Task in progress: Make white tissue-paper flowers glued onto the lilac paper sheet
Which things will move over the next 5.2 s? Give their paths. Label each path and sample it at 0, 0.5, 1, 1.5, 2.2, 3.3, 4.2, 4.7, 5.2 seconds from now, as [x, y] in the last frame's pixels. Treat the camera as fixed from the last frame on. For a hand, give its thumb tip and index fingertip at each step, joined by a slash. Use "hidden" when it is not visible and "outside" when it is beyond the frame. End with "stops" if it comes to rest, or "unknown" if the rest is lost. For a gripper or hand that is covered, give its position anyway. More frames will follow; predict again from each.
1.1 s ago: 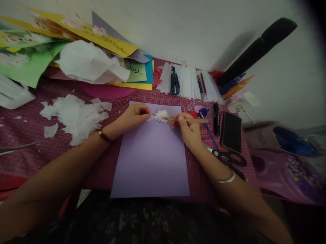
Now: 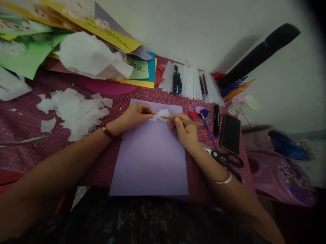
wooden-coloured tweezers: [182, 121] [188, 120] [184, 122] [191, 124] [175, 127] [185, 123] [183, 121] [190, 123] [181, 126]
small white tissue piece: [154, 118] [157, 119] [156, 118] [162, 120] hidden hidden hidden hidden hidden
small white tissue piece: [108, 102] [108, 102] [108, 102] [108, 102] [108, 102] hidden [157, 114] [161, 120] hidden
left hand: [153, 116]/[153, 117] [156, 117]/[157, 118] [156, 116]/[154, 117] [160, 117]/[160, 118] [143, 107]/[142, 103] [106, 102]/[108, 106] [154, 114]/[158, 113] [159, 117]/[159, 118] [157, 105]/[155, 106]
right hand: [175, 118]/[170, 120] [181, 115]/[174, 117] [177, 119]/[171, 121] [183, 118]/[176, 121] [169, 125]/[164, 125] [175, 120]/[170, 124] [177, 117]/[171, 118] [182, 117]/[176, 120] [172, 123]/[167, 124]

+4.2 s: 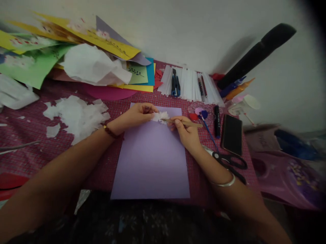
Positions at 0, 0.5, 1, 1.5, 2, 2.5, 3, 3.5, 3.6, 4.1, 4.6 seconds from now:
wooden-coloured tweezers: [182, 123] [188, 125] [180, 128] [169, 135] [186, 126] [184, 128] [191, 125] [186, 125] stops
small white tissue piece: [156, 117] [160, 122] hidden hidden hidden hidden hidden hidden hidden hidden hidden
small white tissue piece: hidden hidden hidden hidden hidden hidden [138, 109] [153, 117] [154, 116] [160, 130] [164, 126]
left hand: [153, 118]/[157, 116] [158, 119]/[158, 121] [156, 108]/[154, 109] [148, 107]/[148, 107] [95, 101]/[94, 103] [98, 105]/[97, 104] [135, 106]/[133, 106] [154, 114]/[153, 115] [153, 114]/[153, 114] [159, 128]/[158, 128] [161, 122]/[161, 124]
right hand: [175, 119]/[170, 120] [180, 119]/[175, 122] [171, 126]/[166, 127] [165, 135]/[161, 135] [176, 123]/[172, 126] [174, 125]/[169, 130] [181, 120]/[178, 126] [177, 121]/[174, 126] [177, 121]/[174, 125] [178, 120]/[174, 124] [179, 122]/[175, 127]

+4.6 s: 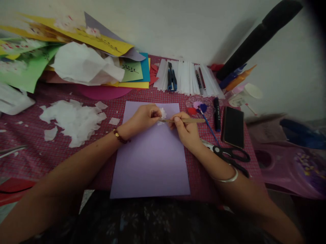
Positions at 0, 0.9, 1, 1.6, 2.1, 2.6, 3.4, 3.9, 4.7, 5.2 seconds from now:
wooden-coloured tweezers: [183, 121] [181, 123] [186, 120] [186, 121] [180, 123] [177, 130] [182, 119] [181, 116] [174, 126] [186, 124]
small white tissue piece: [114, 121] [114, 121] [114, 121] [133, 123] [154, 124] [161, 126] [147, 115] [158, 122] hidden hidden
left hand: [158, 118]/[158, 120] [131, 100]/[134, 99] [119, 102]/[121, 103] [113, 117]/[115, 121] [156, 121]/[155, 121] [163, 127]/[158, 124] [145, 114]/[144, 116] [154, 121]/[155, 123] [153, 111]/[153, 112] [132, 112]/[135, 113]
right hand: [175, 117]/[172, 123] [173, 121]/[169, 124] [179, 116]/[176, 121] [174, 118]/[171, 122] [170, 121]/[166, 123] [163, 126]/[165, 130] [169, 118]/[166, 119] [171, 115]/[168, 116] [167, 125]/[161, 125] [173, 122]/[168, 123]

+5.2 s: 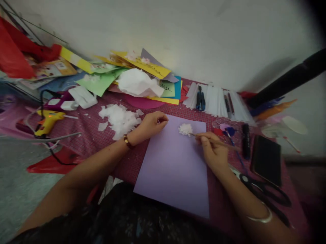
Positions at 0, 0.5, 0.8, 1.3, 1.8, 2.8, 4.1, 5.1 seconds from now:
wooden-coloured tweezers: [214, 142] [215, 139] [209, 140] [207, 137] [207, 139] [207, 144] [216, 136] [218, 136]
small white tissue piece: [140, 113] [160, 114] [176, 115] [179, 137] [182, 135] hidden hidden hidden
small white tissue piece: hidden hidden hidden hidden hidden hidden [183, 126] [188, 136]
right hand: [200, 137]/[195, 137] [199, 135]/[195, 136] [196, 136]/[192, 136] [197, 134]/[192, 132] [197, 136]/[192, 136] [196, 140]/[191, 139] [202, 132]/[198, 135] [207, 131]/[203, 135]

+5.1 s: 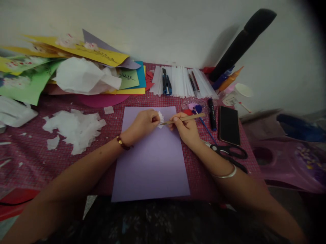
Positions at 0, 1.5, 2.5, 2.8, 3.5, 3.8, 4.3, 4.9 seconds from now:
wooden-coloured tweezers: [185, 119] [182, 120] [178, 122] [183, 121] [177, 128] [168, 135] [184, 123] [181, 124]
small white tissue piece: [108, 110] hidden [149, 129] [156, 124] [155, 125] hidden hidden hidden
left hand: [156, 122]/[156, 125] [110, 113]/[112, 111] [150, 127]/[150, 128] [152, 123]/[155, 124] [152, 116]/[151, 113] [150, 114]/[149, 113] [126, 110]/[126, 110] [90, 112]/[84, 114]
right hand: [174, 116]/[172, 122] [169, 119]/[168, 125] [167, 120]/[162, 121] [172, 118]/[168, 120] [167, 126]/[162, 128] [163, 134]/[159, 136] [171, 121]/[168, 126] [167, 123]/[166, 127]

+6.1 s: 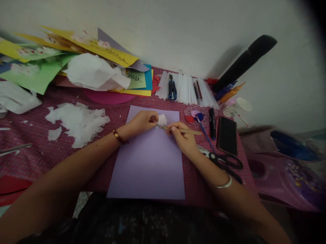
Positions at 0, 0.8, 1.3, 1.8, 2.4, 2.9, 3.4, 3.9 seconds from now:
wooden-coloured tweezers: [183, 131] [168, 136] [186, 127] [183, 129] [181, 128] [184, 127] [184, 129] [180, 129]
small white tissue piece: hidden hidden hidden [102, 114] [121, 116] [154, 125] [158, 126] [159, 126]
left hand: [154, 123]/[157, 123] [150, 113]/[150, 111] [132, 97]/[130, 98] [99, 113]/[97, 115] [121, 114]/[117, 114] [154, 125]/[154, 125] [157, 124]/[158, 125] [158, 120]/[158, 121]
right hand: [172, 126]/[168, 130] [163, 135]/[158, 134] [176, 124]/[172, 128] [171, 126]/[169, 130] [171, 126]/[170, 131] [173, 123]/[169, 125] [173, 124]/[171, 129] [170, 127]/[167, 130]

